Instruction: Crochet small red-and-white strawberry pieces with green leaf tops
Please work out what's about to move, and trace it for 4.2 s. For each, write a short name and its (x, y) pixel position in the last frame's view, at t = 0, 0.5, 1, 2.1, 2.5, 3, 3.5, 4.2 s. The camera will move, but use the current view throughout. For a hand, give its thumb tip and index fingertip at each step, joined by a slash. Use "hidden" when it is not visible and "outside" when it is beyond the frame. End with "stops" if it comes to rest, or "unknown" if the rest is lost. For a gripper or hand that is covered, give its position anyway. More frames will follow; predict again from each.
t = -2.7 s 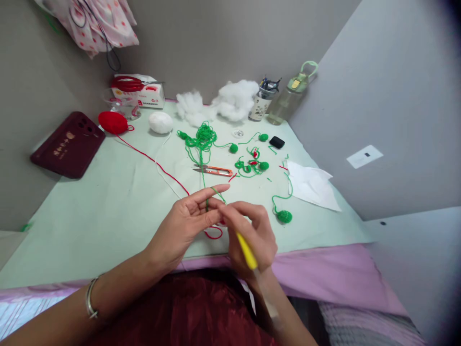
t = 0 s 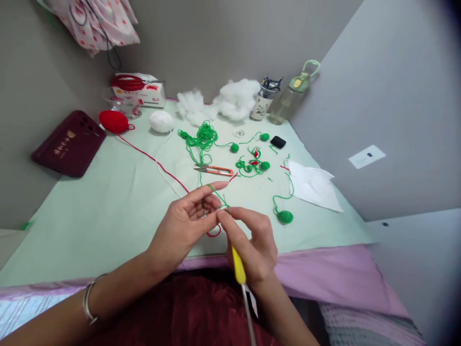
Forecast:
yellow-handled crochet hook: (238, 263) (271, 228) (269, 218) (272, 218) (283, 214) (287, 223) (285, 226) (228, 193)
red, white and green crochet piece: (222, 212) (226, 213) (225, 214) (227, 217) (222, 216) (223, 215) (219, 209) (197, 189)
left hand: (230, 210)/(228, 185) (232, 210)/(232, 186) (231, 210)/(232, 187) (231, 208)/(233, 189) (227, 206)/(228, 186) (227, 204)/(229, 187) (231, 202)/(234, 192) (210, 177)/(204, 186)
right hand: (228, 225)/(217, 215) (236, 215)/(226, 208) (241, 208)/(233, 205) (247, 209)/(233, 209) (260, 210)/(245, 209) (259, 214)/(243, 212) (252, 213)/(240, 207) (210, 198)/(209, 210)

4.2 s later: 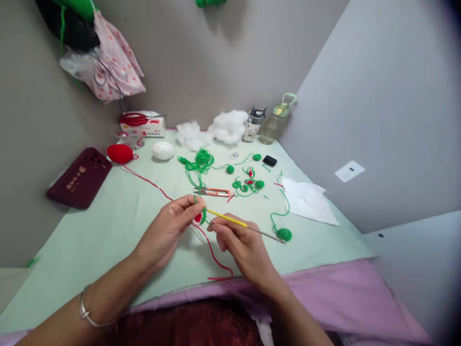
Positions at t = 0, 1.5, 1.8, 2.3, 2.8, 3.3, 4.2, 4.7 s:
yellow-handled crochet hook: (226, 218) (174, 175) (175, 176) (175, 176) (225, 222) (227, 232) (239, 227) (247, 217)
red, white and green crochet piece: (199, 216) (170, 188) (170, 189) (169, 190) (193, 218) (199, 223) (204, 221) (205, 225)
orange thread snips: (213, 192) (185, 192) (185, 192) (187, 194) (219, 190) stops
left hand: (210, 204)/(204, 212) (177, 181)/(172, 180) (178, 183)/(169, 184) (178, 183)/(172, 181) (201, 204)/(198, 209) (202, 218)/(203, 199) (203, 214)/(206, 203) (204, 214)/(206, 199)
right hand: (211, 224)/(210, 235) (183, 196)/(191, 211) (187, 194)/(194, 212) (190, 193)/(193, 209) (204, 214)/(198, 203) (203, 221)/(203, 220) (216, 220)/(207, 215) (227, 215)/(218, 216)

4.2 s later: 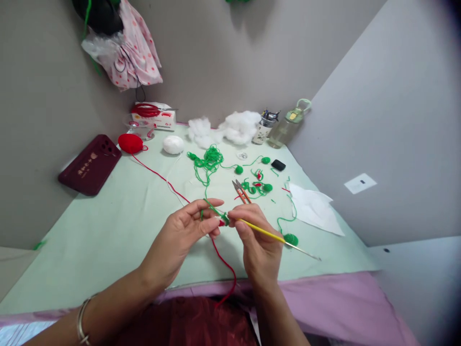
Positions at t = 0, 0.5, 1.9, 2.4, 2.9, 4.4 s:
yellow-handled crochet hook: (261, 231) (269, 221) (280, 231) (278, 222) (252, 279) (283, 239)
left hand: (223, 214)/(224, 203) (223, 213)/(224, 199) (226, 214)/(226, 203) (228, 216)/(231, 208) (231, 221)/(229, 198) (230, 217)/(230, 203)
right hand: (235, 221)/(228, 216) (247, 217)/(239, 217) (251, 222)/(240, 223) (259, 218)/(244, 221) (229, 241)/(221, 228) (255, 228)/(242, 225)

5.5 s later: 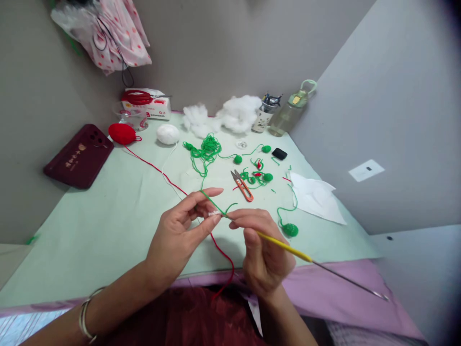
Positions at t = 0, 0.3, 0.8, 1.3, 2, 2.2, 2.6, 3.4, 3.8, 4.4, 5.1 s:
yellow-handled crochet hook: (281, 245) (282, 249) (279, 249) (279, 246) (280, 224) (259, 255) (271, 226) (274, 250) (287, 225) (271, 224) (287, 237)
red, white and green crochet piece: (219, 216) (220, 216) (220, 217) (222, 218) (227, 222) (223, 218) (230, 220) (228, 221) (227, 221) (232, 220) (226, 218)
left hand: (221, 213)/(222, 192) (223, 212)/(224, 193) (223, 214)/(223, 195) (225, 214)/(219, 215) (230, 212)/(230, 189) (231, 210)/(230, 189) (231, 212)/(233, 195) (231, 218)/(228, 191) (230, 210)/(232, 193) (232, 212)/(233, 196) (229, 212)/(229, 194)
right hand: (243, 227)/(229, 227) (250, 231)/(233, 227) (245, 231)/(227, 229) (244, 228)/(227, 226) (253, 213)/(241, 215) (233, 224)/(225, 214) (243, 213)/(233, 213) (241, 230)/(226, 226) (259, 214)/(244, 215) (247, 214)/(236, 214) (255, 227)/(243, 221)

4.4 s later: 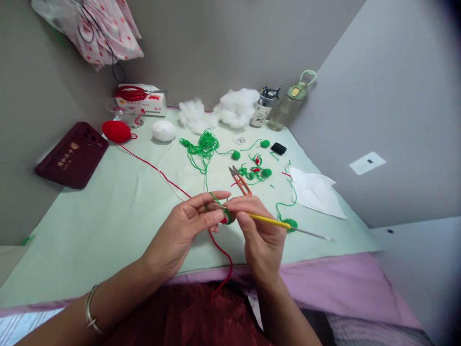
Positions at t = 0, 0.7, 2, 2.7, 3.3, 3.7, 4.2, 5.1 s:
yellow-handled crochet hook: (267, 220) (284, 233) (274, 218) (271, 240) (249, 263) (277, 244) (274, 241) (278, 223)
red, white and green crochet piece: (228, 216) (222, 215) (225, 219) (220, 216) (219, 216) (219, 215) (216, 220) (213, 227)
left hand: (227, 208)/(229, 192) (225, 208)/(225, 189) (228, 210)/(230, 194) (227, 208)/(224, 189) (225, 206)/(222, 187) (224, 206)/(225, 190) (222, 208)/(226, 193) (220, 213)/(225, 201)
right hand: (243, 209)/(232, 210) (251, 223)/(238, 217) (244, 209)/(234, 208) (238, 221)/(227, 215) (230, 230)/(219, 216) (245, 224)/(231, 217) (241, 224)/(227, 222) (250, 221)/(236, 223)

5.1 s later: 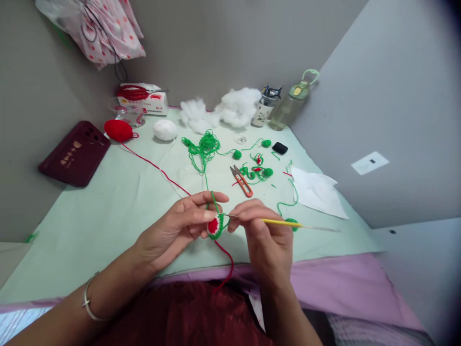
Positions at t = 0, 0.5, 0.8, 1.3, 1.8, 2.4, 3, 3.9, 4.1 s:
yellow-handled crochet hook: (279, 222) (277, 218) (282, 212) (283, 250) (291, 233) (284, 222) (284, 235) (282, 230) (270, 209)
red, white and green crochet piece: (215, 226) (230, 220) (222, 221) (225, 220) (217, 215) (219, 214) (221, 216) (219, 211) (226, 215)
left hand: (221, 212)/(226, 200) (229, 215)/(232, 198) (223, 211)/(229, 198) (227, 215)/(227, 200) (225, 205)/(228, 191) (225, 205)/(228, 191) (224, 211)/(225, 192) (227, 205)/(230, 195) (232, 211)/(231, 202)
right hand: (252, 220)/(238, 222) (250, 211)/(241, 209) (260, 210)/(245, 212) (250, 230)/(231, 227) (258, 218)/(242, 216) (253, 212)/(239, 211) (251, 222)/(235, 218) (247, 215)/(237, 209) (246, 205)/(234, 208)

